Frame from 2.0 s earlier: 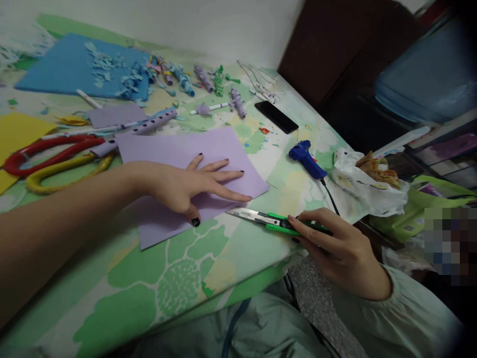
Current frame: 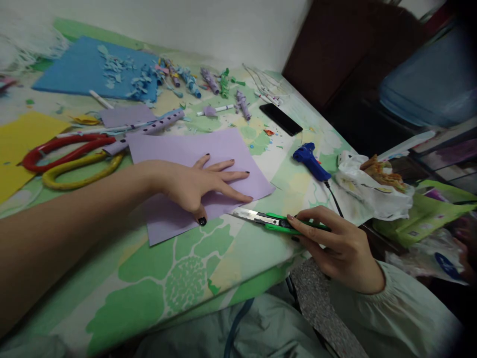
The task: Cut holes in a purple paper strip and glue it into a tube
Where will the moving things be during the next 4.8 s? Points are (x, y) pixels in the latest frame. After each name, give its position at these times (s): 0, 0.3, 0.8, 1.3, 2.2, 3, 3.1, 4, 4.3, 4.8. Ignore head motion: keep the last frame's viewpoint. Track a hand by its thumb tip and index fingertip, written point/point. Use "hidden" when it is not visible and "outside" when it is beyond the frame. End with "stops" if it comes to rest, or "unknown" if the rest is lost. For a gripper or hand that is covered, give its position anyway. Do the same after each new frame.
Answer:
green utility knife: (279, 223) (278, 222) (275, 220) (273, 220) (268, 222) (267, 223) (267, 223) (266, 223) (267, 223) (266, 229)
left hand: (201, 215)/(250, 200) (202, 217)/(250, 200) (200, 216)/(250, 200) (200, 215)/(249, 199) (200, 213)/(250, 199) (188, 223)/(234, 185) (176, 229)/(221, 194) (168, 219)/(238, 209) (172, 225)/(236, 209) (170, 226)/(235, 207)
right hand: (301, 232)/(284, 221) (300, 231)/(285, 219) (297, 229)/(281, 218) (294, 229)/(279, 218) (289, 230)/(273, 220) (288, 231)/(272, 220) (288, 230)/(272, 220) (289, 230)/(270, 220) (289, 231)/(271, 220) (289, 240)/(272, 227)

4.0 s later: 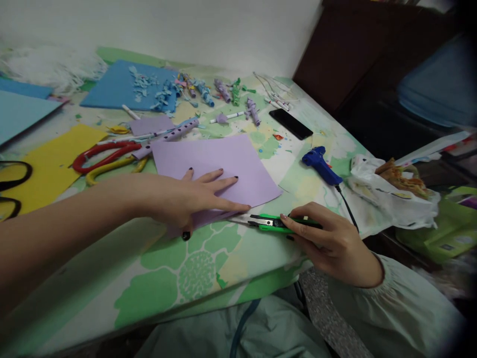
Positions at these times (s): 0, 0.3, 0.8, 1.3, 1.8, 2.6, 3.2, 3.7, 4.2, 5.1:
green utility knife: (273, 224) (274, 224) (273, 229) (271, 231) (278, 227) (295, 230) (322, 257) (319, 265) (321, 267) (316, 263)
large purple paper sheet: (213, 179) (213, 178) (214, 179) (213, 180) (215, 181) (254, 185) (260, 187) (259, 188) stops
left hand: (182, 216)/(246, 209) (186, 222)/(244, 209) (184, 222)/(243, 207) (185, 223)/(244, 207) (184, 208)/(177, 171) (205, 186)/(199, 174) (233, 231)/(259, 235) (237, 231)/(261, 232) (234, 232)/(258, 236) (234, 230)/(255, 236)
right hand: (295, 231)/(277, 221) (295, 232)/(278, 221) (295, 241)/(279, 227) (295, 242)/(278, 228) (302, 239)/(286, 223) (325, 249)/(302, 225) (352, 284)/(339, 258) (345, 290)/(330, 262) (345, 290)/(331, 264) (342, 289)/(330, 262)

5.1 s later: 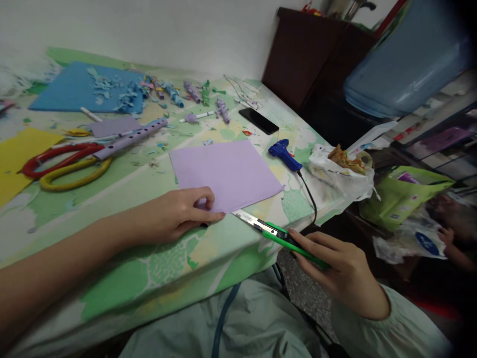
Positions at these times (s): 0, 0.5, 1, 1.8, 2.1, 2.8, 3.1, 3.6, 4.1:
green utility knife: (278, 235) (278, 234) (276, 232) (278, 233) (278, 229) (280, 226) (278, 226) (279, 223) (278, 222)
left hand: (204, 217)/(225, 220) (200, 216)/(225, 220) (200, 216)/(224, 220) (214, 212)/(247, 205) (213, 210)/(250, 209) (214, 211)/(261, 203) (212, 214)/(252, 207) (208, 218)/(253, 205) (204, 217)/(248, 204)
right hand: (298, 252)/(287, 231) (299, 251)/(287, 230) (298, 248)/(287, 228) (301, 249)/(287, 227) (300, 247)/(286, 224) (303, 243)/(291, 222) (301, 243)/(287, 221) (304, 238)/(288, 218) (303, 233)/(285, 216)

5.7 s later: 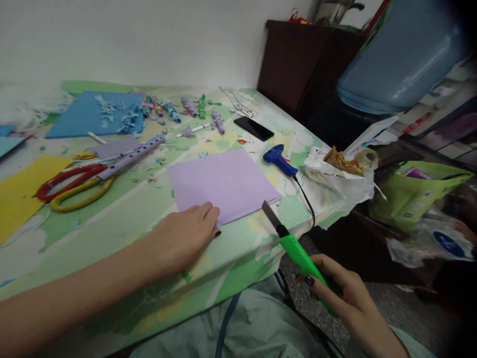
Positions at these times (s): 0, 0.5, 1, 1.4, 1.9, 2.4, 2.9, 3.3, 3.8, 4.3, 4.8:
green utility knife: (295, 251) (297, 258) (304, 257) (287, 285) (287, 283) (284, 286) (288, 278) (284, 279) (281, 275) (282, 274) (279, 269)
large purple paper sheet: (221, 188) (217, 183) (172, 156) (195, 193) stops
left hand: (215, 228)/(209, 231) (210, 214)/(201, 224) (197, 172)/(185, 189) (231, 212)/(228, 214) (233, 227)/(244, 229) (230, 229)/(243, 237) (228, 228)/(243, 236) (229, 230)/(244, 232) (229, 229)/(244, 232) (226, 225)/(246, 227) (227, 223)/(245, 222)
right hand: (309, 277)/(303, 273) (305, 285)/(300, 259) (316, 284)/(311, 261) (314, 308)/(300, 280) (316, 317)/(298, 287) (314, 327)/(297, 296) (321, 312)/(302, 284) (312, 313)/(296, 285) (309, 310)/(294, 282) (310, 305)/(294, 279) (305, 302)/(289, 275)

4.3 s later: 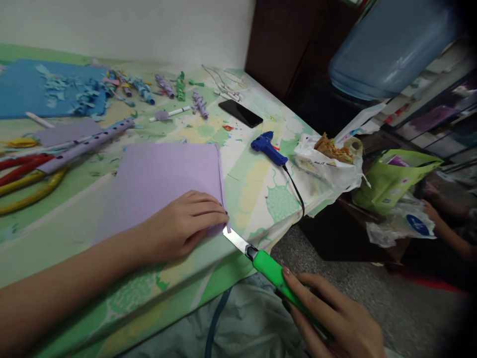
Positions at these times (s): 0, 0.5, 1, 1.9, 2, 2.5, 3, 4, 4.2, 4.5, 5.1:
left hand: (208, 223)/(231, 223) (209, 220)/(230, 217) (208, 220)/(227, 216) (201, 277)/(232, 228) stops
right hand: (299, 302)/(282, 276) (294, 299)/(277, 271) (295, 293)/(277, 270) (297, 292)/(279, 268) (297, 292)/(278, 268) (297, 291)/(279, 269) (295, 292)/(278, 268) (301, 297)/(281, 271) (303, 296)/(282, 271) (304, 295)/(284, 270) (300, 292)/(279, 266)

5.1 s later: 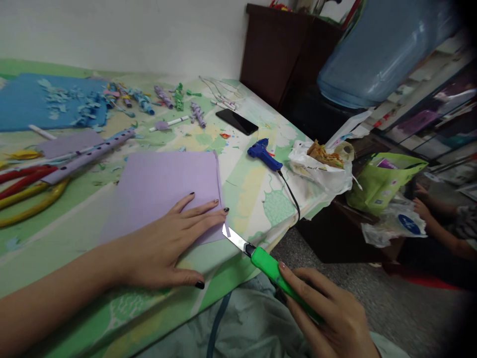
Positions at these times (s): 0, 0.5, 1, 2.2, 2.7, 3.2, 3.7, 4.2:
green utility knife: (268, 266) (269, 265) (269, 265) (268, 262) (266, 260) (262, 256) (260, 252) (263, 256)
left hand: (203, 279)/(229, 219) (201, 284)/(229, 231) (196, 288)/(231, 232) (191, 292)/(230, 240) (191, 292)/(231, 242) (195, 285)/(230, 240) (193, 285)/(231, 243) (199, 283)/(230, 222)
right hand: (298, 292)/(278, 268) (297, 292)/(277, 266) (296, 292)/(277, 267) (295, 291)/(277, 265) (289, 289)/(273, 262) (286, 285)/(270, 258) (283, 278)/(266, 252) (285, 282)/(270, 257)

